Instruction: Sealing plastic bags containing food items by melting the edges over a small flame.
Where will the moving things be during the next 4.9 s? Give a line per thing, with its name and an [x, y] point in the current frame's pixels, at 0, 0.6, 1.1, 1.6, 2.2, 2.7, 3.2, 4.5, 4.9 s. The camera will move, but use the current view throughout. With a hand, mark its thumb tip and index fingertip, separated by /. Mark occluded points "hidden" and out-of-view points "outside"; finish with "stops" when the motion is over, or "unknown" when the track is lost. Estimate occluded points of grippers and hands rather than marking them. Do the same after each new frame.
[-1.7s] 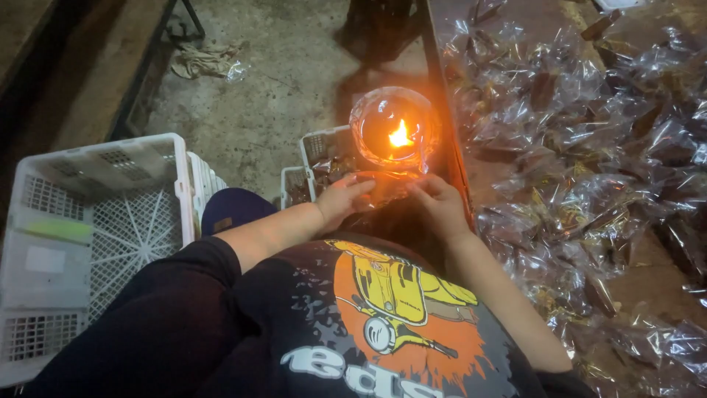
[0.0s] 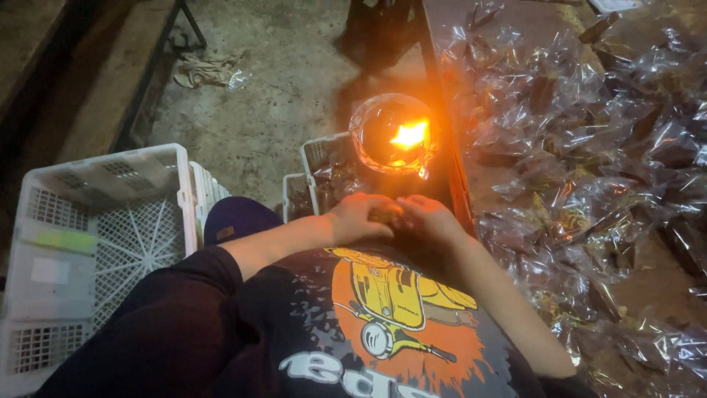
clear plastic bag of brown food: [386, 214] [386, 206] [383, 189] [392, 199] hidden hidden hidden hidden hidden
clear plastic food bag with yellow label: hidden hidden hidden hidden [535, 184] [512, 178] [516, 160] [467, 186] [396, 201]
left hand: [392, 230]/[391, 207] [391, 204]/[386, 213] [385, 181]/[388, 195] [388, 207]/[379, 163] [372, 202]/[368, 190] [376, 205]/[377, 198] [383, 202]/[385, 198] [378, 192]/[384, 184] [365, 181]/[382, 188]
right hand: [415, 198]/[410, 200] [457, 171]/[448, 167] [435, 174]/[429, 174] [379, 213]/[381, 220] [513, 191]/[533, 185] [519, 169]/[521, 169] [521, 174]/[532, 166] [480, 180]/[482, 175] [411, 200]/[424, 189]

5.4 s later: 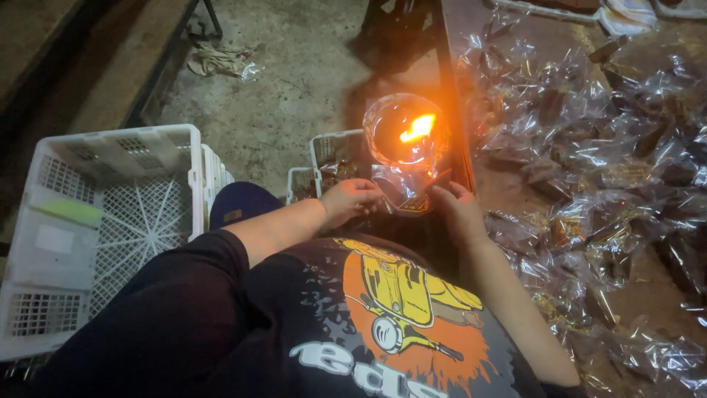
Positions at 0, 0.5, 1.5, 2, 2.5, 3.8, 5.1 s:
clear plastic food bag with yellow label: [404, 190] [401, 199] [398, 198] [395, 215] [404, 210] [394, 201] [395, 212]
left hand: [382, 193]/[382, 193] [380, 208]/[381, 204] [381, 186]/[377, 197] [381, 195]/[382, 190] [381, 204]/[381, 205] [370, 209]/[374, 202] [380, 207]/[386, 202]
right hand: [408, 186]/[434, 178] [417, 199]/[421, 199] [423, 190]/[419, 183] [410, 211]/[406, 203] [418, 198]/[421, 193] [409, 206]/[409, 197] [396, 208]/[391, 199]

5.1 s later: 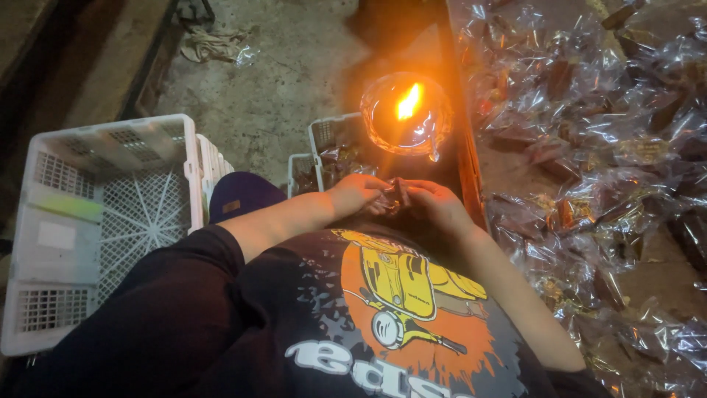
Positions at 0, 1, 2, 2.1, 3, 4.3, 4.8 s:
clear plastic food bag with yellow label: [395, 197] [388, 198] [369, 184] [386, 188] [398, 188] [389, 190] [400, 193]
left hand: [380, 192]/[387, 186] [382, 195]/[383, 190] [390, 194]/[391, 194] [391, 191]/[391, 192] [388, 178]/[390, 170] [379, 185]/[376, 172] [403, 213]/[402, 196]
right hand: [395, 193]/[390, 184] [381, 201]/[373, 192] [391, 199]/[398, 179] [396, 199]/[406, 174] [426, 189]/[422, 193] [409, 193]/[412, 192] [404, 184]/[398, 178]

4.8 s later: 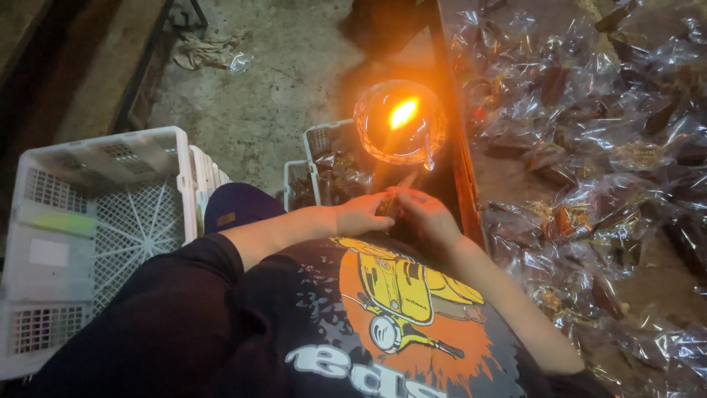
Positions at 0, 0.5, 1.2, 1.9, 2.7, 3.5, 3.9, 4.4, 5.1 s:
clear plastic food bag with yellow label: [394, 201] [388, 182] [394, 184] [346, 180] hidden hidden hidden hidden hidden
clear plastic bag of brown food: hidden hidden hidden hidden [547, 166] [407, 190] [400, 181] [394, 183] [389, 197]
left hand: [398, 222]/[397, 204] [388, 159]/[393, 172] [387, 187]/[379, 164] [317, 176]/[309, 170] [323, 184]/[318, 184] [404, 185]/[414, 178] [378, 183]/[371, 168] [385, 185]/[377, 163] [381, 189]/[374, 191]
right hand: [398, 193]/[393, 186] [441, 172]/[434, 167] [412, 185]/[409, 185] [390, 201]/[395, 208] [515, 178]/[557, 148] [440, 171]/[437, 170] [434, 174]/[431, 181] [388, 187]/[383, 193] [406, 185]/[411, 181]

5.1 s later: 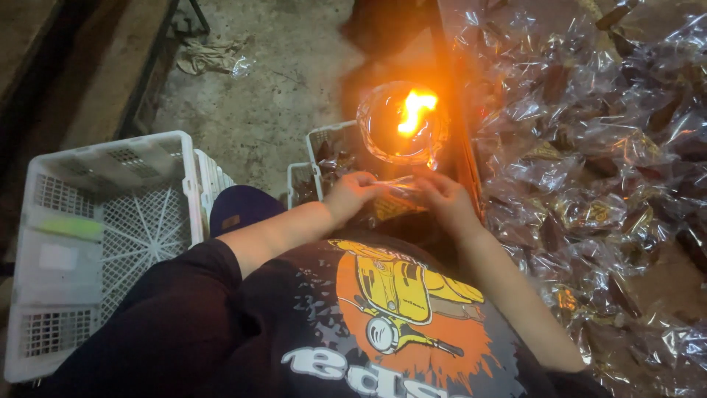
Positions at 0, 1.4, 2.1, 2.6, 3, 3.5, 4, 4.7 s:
clear plastic bag of brown food: [395, 197] [390, 165] [394, 204] hidden hidden hidden hidden hidden
clear plastic bag of brown food: hidden hidden hidden [501, 165] [393, 193] [388, 186] [394, 198] [393, 198]
left hand: [388, 189]/[380, 192] [392, 157]/[398, 178] [396, 197]/[393, 185] [382, 200]/[378, 192] [400, 207]/[389, 169] [380, 178]/[375, 173] [384, 191]/[380, 190] [386, 189]/[381, 182]
right hand: [412, 185]/[417, 181] [441, 167]/[436, 164] [423, 177]/[429, 179] [481, 173]/[488, 164] [414, 193]/[413, 190] [417, 185]/[415, 193] [411, 186]/[411, 176] [402, 193]/[410, 204]

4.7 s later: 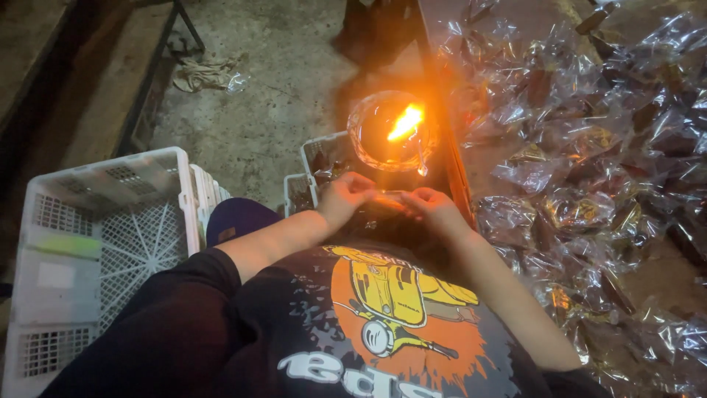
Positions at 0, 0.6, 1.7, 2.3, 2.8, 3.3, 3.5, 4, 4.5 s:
clear plastic bag of brown food: [387, 203] [398, 209] [390, 188] [347, 191] hidden hidden hidden hidden hidden
clear plastic bag of brown food: hidden hidden hidden hidden hidden [602, 190] [532, 180] [517, 183] [518, 184]
left hand: [379, 196]/[374, 188] [396, 229]/[402, 216] [384, 197]/[374, 166] [326, 178]/[305, 174] [213, 214]/[168, 181] [195, 228]/[175, 201] [194, 228]/[173, 200] [197, 222]/[175, 199] [203, 219]/[175, 197]
right hand: [394, 198]/[402, 209] [424, 176]/[421, 173] [416, 195]/[417, 198] [391, 201]/[397, 203] [426, 184]/[424, 173] [575, 185]/[605, 181] [523, 185]/[534, 170] [550, 177]/[557, 170] [577, 160]/[590, 165]

